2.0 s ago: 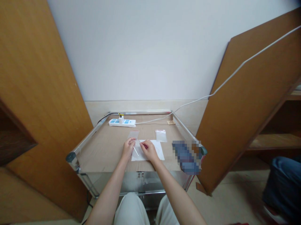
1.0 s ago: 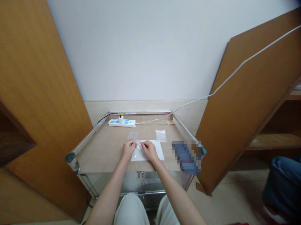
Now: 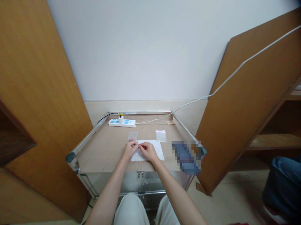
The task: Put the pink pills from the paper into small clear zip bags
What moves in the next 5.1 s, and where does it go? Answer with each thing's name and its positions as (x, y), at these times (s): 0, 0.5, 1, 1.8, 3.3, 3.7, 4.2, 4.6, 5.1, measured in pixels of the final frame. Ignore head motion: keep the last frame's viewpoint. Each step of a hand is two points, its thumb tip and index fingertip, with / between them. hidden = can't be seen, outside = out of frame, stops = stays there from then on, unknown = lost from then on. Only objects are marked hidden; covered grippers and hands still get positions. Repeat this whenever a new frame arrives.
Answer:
small clear zip bag: (137, 152) (138, 152) (139, 152) (140, 152) (140, 148) (139, 146) stops
left hand: (138, 145)/(139, 148) (138, 146)/(139, 148) (138, 147)/(138, 149) (138, 146)/(137, 149) (139, 149)/(143, 137) (139, 148)/(141, 139) stops
right hand: (140, 146)/(138, 147) (141, 147)/(138, 148) (140, 148)/(138, 149) (144, 147)/(140, 145) (140, 146)/(140, 141) (145, 142)/(143, 141) (154, 138)/(152, 136) (154, 145)/(153, 146) (154, 144)/(153, 145)

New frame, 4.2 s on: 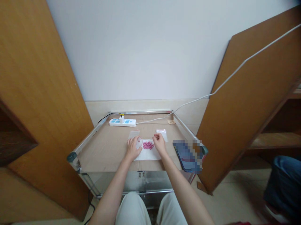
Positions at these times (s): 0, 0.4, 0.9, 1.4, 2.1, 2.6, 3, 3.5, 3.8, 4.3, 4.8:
right hand: (155, 137)/(154, 135) (156, 144)/(154, 145) (155, 144)/(154, 144) (144, 141)/(144, 146) (152, 141)/(151, 141) (149, 137)/(148, 140) (154, 144)/(153, 145) (149, 140)/(148, 141) (143, 141)/(143, 145) (153, 143)/(152, 143) (153, 143)/(152, 144)

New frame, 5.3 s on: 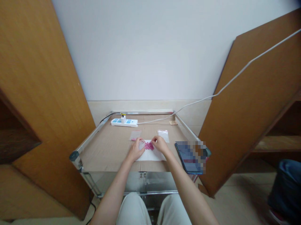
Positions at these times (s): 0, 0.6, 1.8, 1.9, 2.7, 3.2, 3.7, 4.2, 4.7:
right hand: (153, 141)/(152, 142) (150, 141)/(149, 141) (153, 140)/(152, 140) (153, 142)/(152, 143) (147, 145)/(146, 145) (150, 145)/(151, 146) (150, 143)/(150, 143) (148, 144)/(147, 144) (144, 149)/(145, 147)

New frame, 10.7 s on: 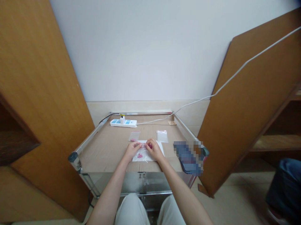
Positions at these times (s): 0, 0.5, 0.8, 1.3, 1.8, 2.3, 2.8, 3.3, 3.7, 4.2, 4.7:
small clear zip bag: (141, 153) (142, 152) (143, 148) (140, 138) (138, 137) (136, 135) stops
small clear zip bag: hidden hidden hidden hidden hidden hidden hidden (161, 135) (160, 136) (159, 136) (142, 139)
small bunch of pink pills: (140, 156) (141, 155) (141, 153) (138, 144) hidden hidden hidden hidden hidden hidden hidden
left hand: (143, 145)/(143, 145) (142, 144)/(143, 144) (142, 145)/(143, 143) (137, 141)/(136, 140) unknown
right hand: (147, 145)/(147, 146) (148, 144)/(146, 146) (151, 141)/(149, 142) (153, 140)/(152, 136) (153, 140)/(151, 138) (153, 141)/(151, 139) (156, 138)/(154, 136) (157, 140)/(161, 136) (160, 137)/(162, 136) (163, 133)/(162, 133) (146, 143)/(146, 142)

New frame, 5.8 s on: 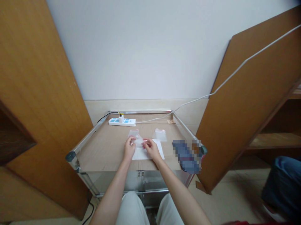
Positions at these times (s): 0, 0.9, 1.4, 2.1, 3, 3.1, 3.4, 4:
small clear zip bag: (139, 142) (139, 148) (140, 150) (141, 150) (141, 148) (141, 147) (141, 146) (140, 144)
left hand: (135, 143)/(135, 140) (139, 142)/(139, 144) (140, 145)/(140, 147) (139, 146)/(139, 148) (141, 149)/(142, 137) (141, 149)/(143, 137) (142, 149)/(142, 138) (141, 149)/(140, 138)
right hand: (145, 143)/(143, 141) (143, 146)/(141, 145) (143, 147)/(141, 146) (145, 146)/(142, 145) (144, 144)/(141, 141) (144, 145)/(142, 140) (143, 147)/(141, 140) (153, 139)/(152, 138)

